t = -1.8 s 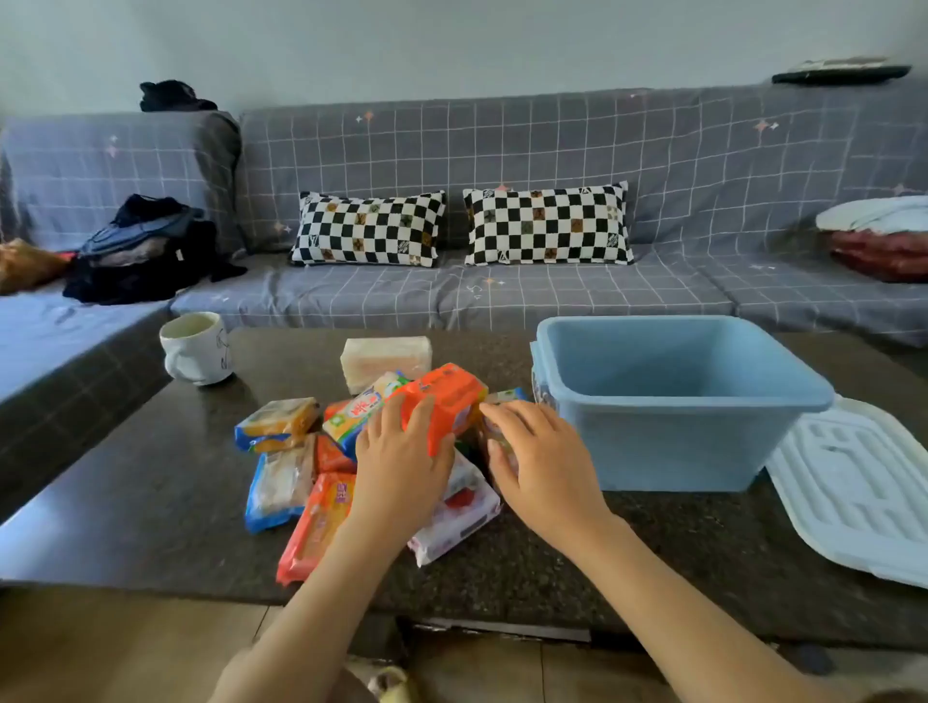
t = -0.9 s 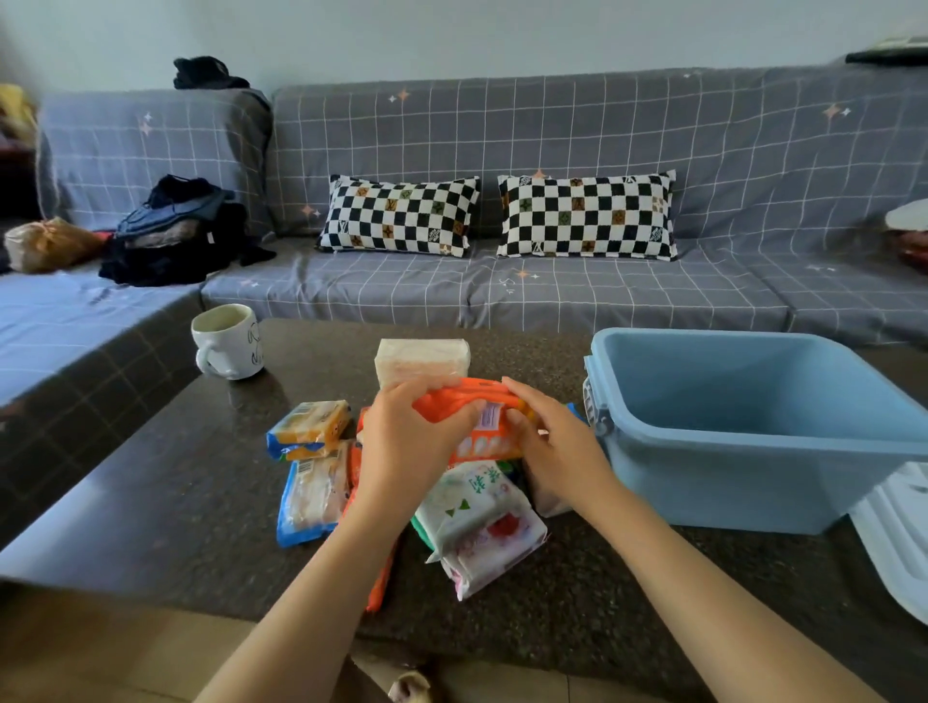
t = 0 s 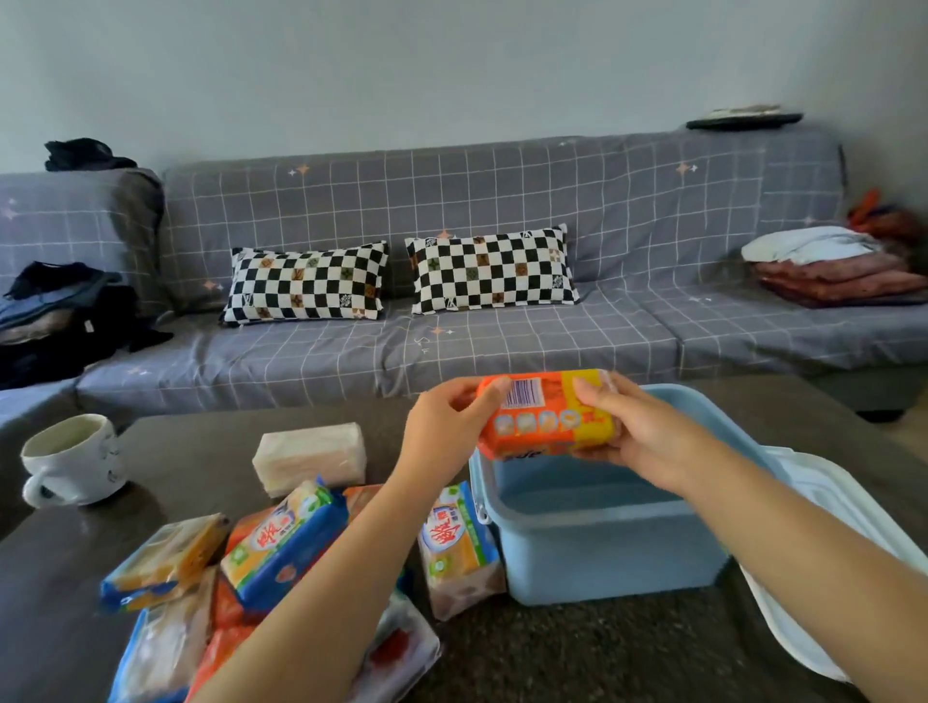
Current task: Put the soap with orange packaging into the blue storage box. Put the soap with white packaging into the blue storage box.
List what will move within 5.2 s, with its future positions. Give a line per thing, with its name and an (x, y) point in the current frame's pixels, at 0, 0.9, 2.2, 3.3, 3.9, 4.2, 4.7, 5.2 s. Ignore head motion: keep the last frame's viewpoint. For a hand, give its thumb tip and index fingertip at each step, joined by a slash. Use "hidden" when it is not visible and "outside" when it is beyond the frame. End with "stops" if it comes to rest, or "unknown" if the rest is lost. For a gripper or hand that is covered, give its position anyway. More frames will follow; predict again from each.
orange soap pack with yellow end and barcode: (545, 413) (546, 489) (559, 494) stops
white wrapped soap block: (310, 457) (310, 457) (310, 457) (304, 433) (524, 369) (634, 404) (634, 446) (627, 461)
left hand: (502, 375)/(506, 387) (483, 415)/(490, 406) (394, 403)/(402, 393) (264, 420)/(268, 436) (477, 355)/(475, 379) (589, 397)/(579, 410) (602, 441)/(575, 457) (596, 440)/(567, 464)
right hand: (569, 387)/(566, 384) (563, 463)/(564, 477) (452, 383)/(449, 388) (335, 414)/(355, 415) (560, 344)/(577, 352) (670, 373)/(687, 376) (665, 406)/(682, 402) (641, 434)/(651, 417)

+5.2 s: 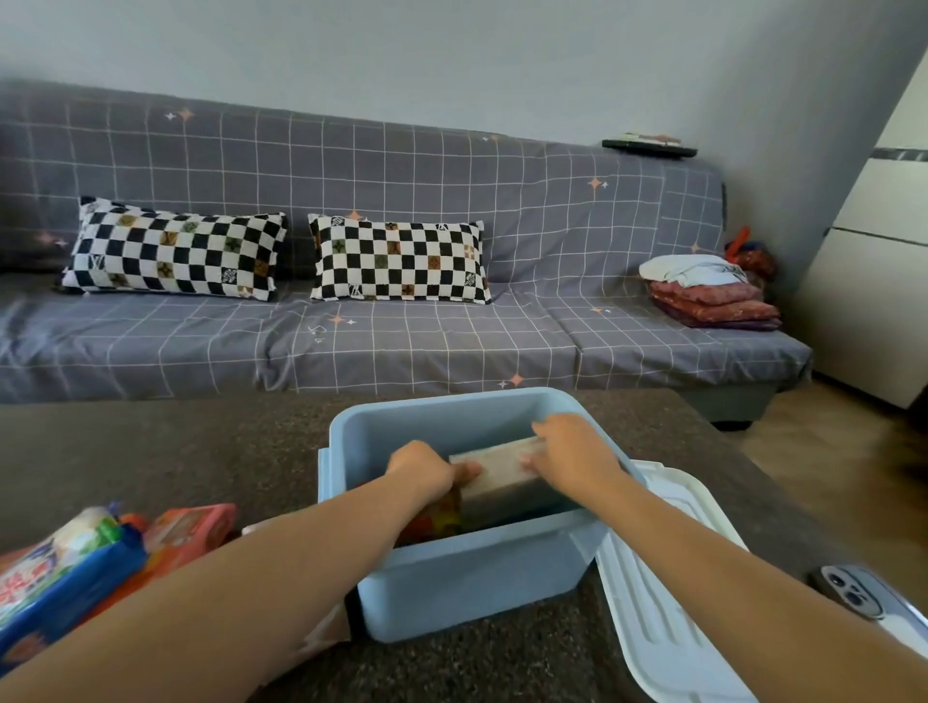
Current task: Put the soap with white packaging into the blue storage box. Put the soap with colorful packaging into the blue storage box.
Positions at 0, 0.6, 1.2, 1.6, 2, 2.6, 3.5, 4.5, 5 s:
white wrapped soap block: (505, 480) (505, 489) (500, 492) (497, 488) (494, 486) (496, 486) (483, 531) (479, 616) (479, 616)
left hand: (475, 456)/(443, 481) (478, 458)/(440, 479) (483, 480)/(429, 470) (494, 489)/(433, 465) (485, 484)/(439, 471) (498, 481)/(434, 464) (464, 503)/(431, 538) (216, 519)/(246, 513) (241, 528)/(235, 525)
right hand: (521, 450)/(534, 432) (516, 466)/(521, 455) (517, 473)/(514, 458) (514, 482)/(510, 451) (513, 482)/(508, 445) (513, 477)/(508, 446) (487, 513)/(488, 537) (275, 500)/(272, 482) (255, 514)/(262, 500)

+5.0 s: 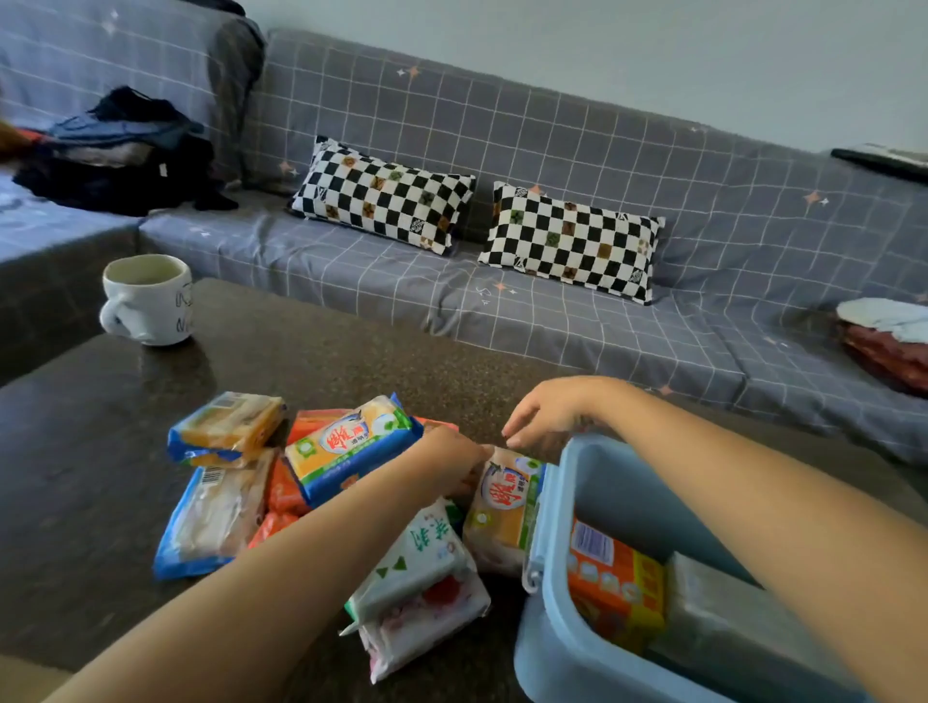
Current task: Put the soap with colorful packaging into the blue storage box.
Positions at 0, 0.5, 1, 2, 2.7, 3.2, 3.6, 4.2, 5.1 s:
colorful soap pack in clear wrap: (506, 507) (510, 506) (522, 449) (733, 442) (661, 621) (638, 632) (626, 632) (618, 639) (612, 649)
left hand: (494, 450)/(475, 445) (503, 456)/(490, 461) (519, 406)/(518, 412) (661, 388)/(635, 405) (662, 548)/(605, 571) (639, 597)/(605, 593) (622, 605)/(606, 580) (638, 616)/(603, 584) (631, 627)/(589, 580)
right hand: (508, 443)/(500, 433) (519, 462)/(518, 470) (528, 404)/(538, 418) (775, 416)/(774, 443) (700, 600)/(688, 616) (678, 600)/(663, 623) (667, 607)/(640, 612) (670, 662)/(649, 611) (655, 662)/(649, 607)

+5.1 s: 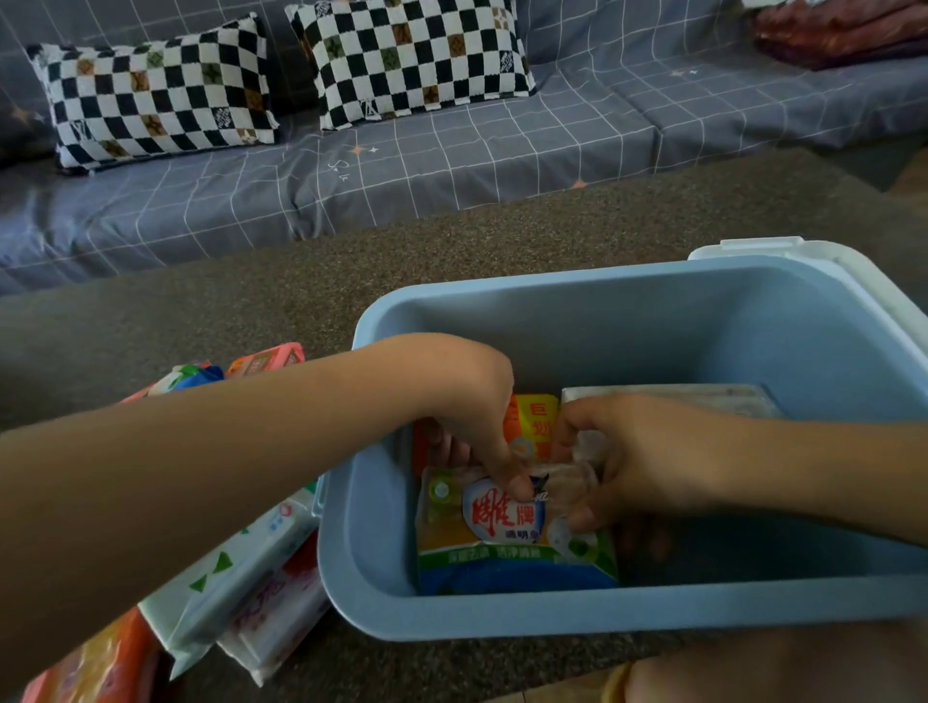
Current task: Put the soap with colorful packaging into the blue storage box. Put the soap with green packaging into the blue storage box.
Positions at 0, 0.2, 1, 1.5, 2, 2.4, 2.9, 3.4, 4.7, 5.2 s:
colorful soap pack in clear wrap: (512, 526) (520, 528) (505, 525) (484, 520) (506, 537) stops
green-and-white soap stacked on floral soap: (239, 583) (239, 583) (239, 583) (239, 583) (239, 583) (239, 583) (220, 586) (249, 584) outside (530, 443)
left hand: (530, 490)/(477, 458) (534, 490)/(485, 445) (535, 490)/(484, 454) (519, 449)/(476, 456) (333, 379)/(343, 387) (83, 528)/(108, 534) (139, 559)/(156, 513) (188, 579)/(191, 535) outside (406, 323)/(451, 298)
right hand: (559, 521)/(540, 462) (553, 513)/(533, 452) (549, 519)/(538, 456) (530, 488)/(522, 451) (394, 377)/(396, 380) (55, 525)/(17, 530) (231, 487)/(249, 436) (279, 482)/(305, 426) (27, 564)/(81, 498) (614, 325)/(581, 338)

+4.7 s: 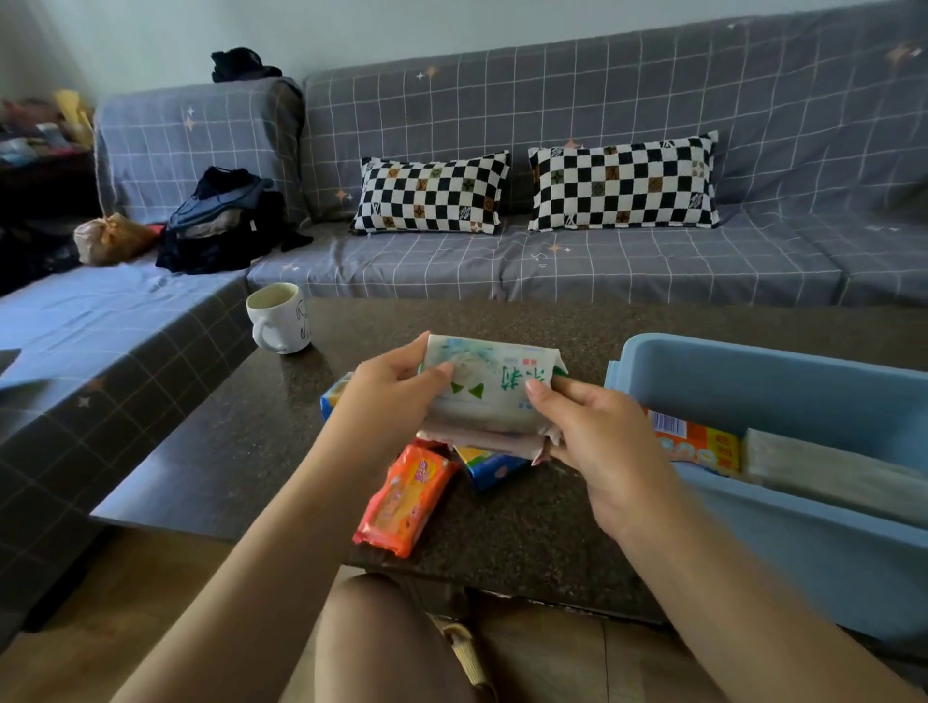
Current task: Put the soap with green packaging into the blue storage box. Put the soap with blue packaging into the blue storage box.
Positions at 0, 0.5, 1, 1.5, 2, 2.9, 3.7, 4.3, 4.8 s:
green-and-white soap stacked on floral soap: (490, 393) (765, 360) (878, 459) (875, 516) (843, 536) (839, 548) (837, 516) stops
blue-sided soap bar with yellow label: (450, 380) (450, 380) (450, 380) (450, 380) (450, 380) (450, 380) (450, 380) (474, 375) (466, 389)
left hand: (449, 360)/(443, 330) (716, 323)/(729, 321) (854, 428)/(840, 441) (827, 497)/(813, 501) (826, 520)/(787, 499) (806, 551)/(780, 478) (690, 358)/(699, 355) (456, 370)/(448, 351) (445, 384)/(427, 373)
right hand: (526, 383)/(522, 374) (811, 346)/(792, 348) (920, 426)/(925, 394) (866, 484)/(924, 509) (852, 536)/(869, 511) (842, 549)/(886, 510) (716, 357)/(708, 349) (501, 358)/(506, 350) (471, 353)/(486, 365)

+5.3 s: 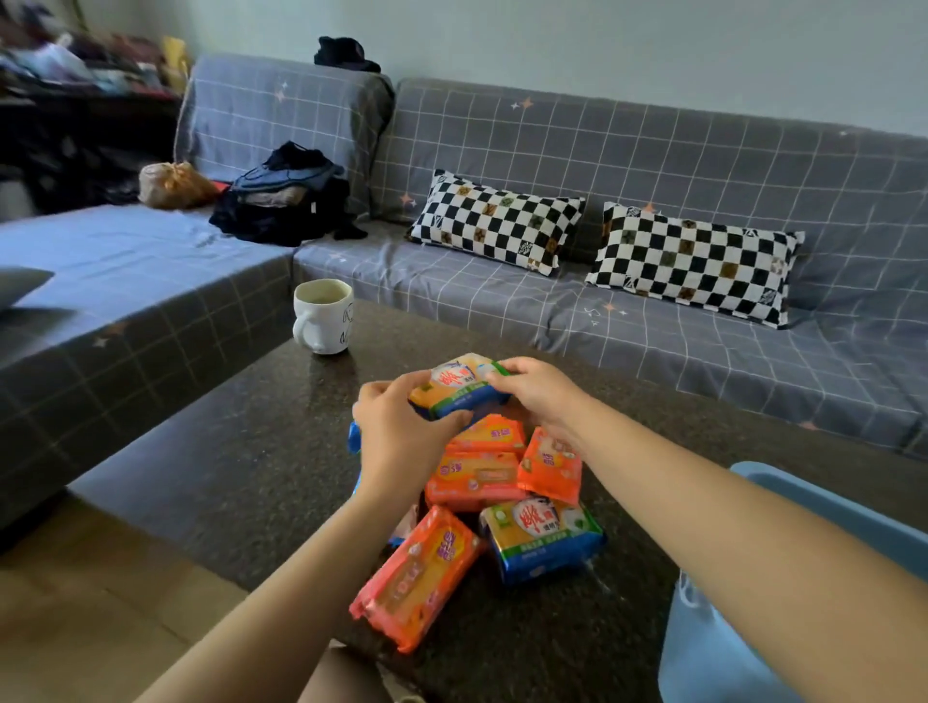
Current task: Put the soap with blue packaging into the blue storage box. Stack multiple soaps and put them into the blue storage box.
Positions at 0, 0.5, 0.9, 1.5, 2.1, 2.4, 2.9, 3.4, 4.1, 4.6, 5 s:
blue-sided soap bar with yellow label: (460, 386) (398, 404) (393, 402) (539, 374) (807, 484) (775, 547) (762, 551) (749, 548) (748, 544) (814, 560) (814, 560)
yellow soap bar with blue end: (355, 436) (404, 438) (456, 440) (572, 444) outside (847, 629) (834, 634) (843, 646) (848, 651) (869, 687) (869, 687)
left hand: (468, 410)/(430, 368) (414, 392)/(360, 376) (387, 393)/(324, 399) (513, 365)/(511, 363) (850, 476)/(829, 483) (822, 511)/(811, 536) (819, 510)/(798, 500) (799, 515)/(794, 511) (810, 555)/(805, 527) (687, 477)/(709, 467) (502, 505)/(516, 480)
right hand: (480, 376)/(483, 376) (404, 382)/(410, 384) (406, 370)/(412, 382) (596, 354)/(593, 375) outside (916, 593)/(887, 603) (891, 601)/(873, 615) (887, 586)/(871, 600) (887, 569)/(865, 575) (804, 527)/(787, 485) (563, 506)/(564, 467)

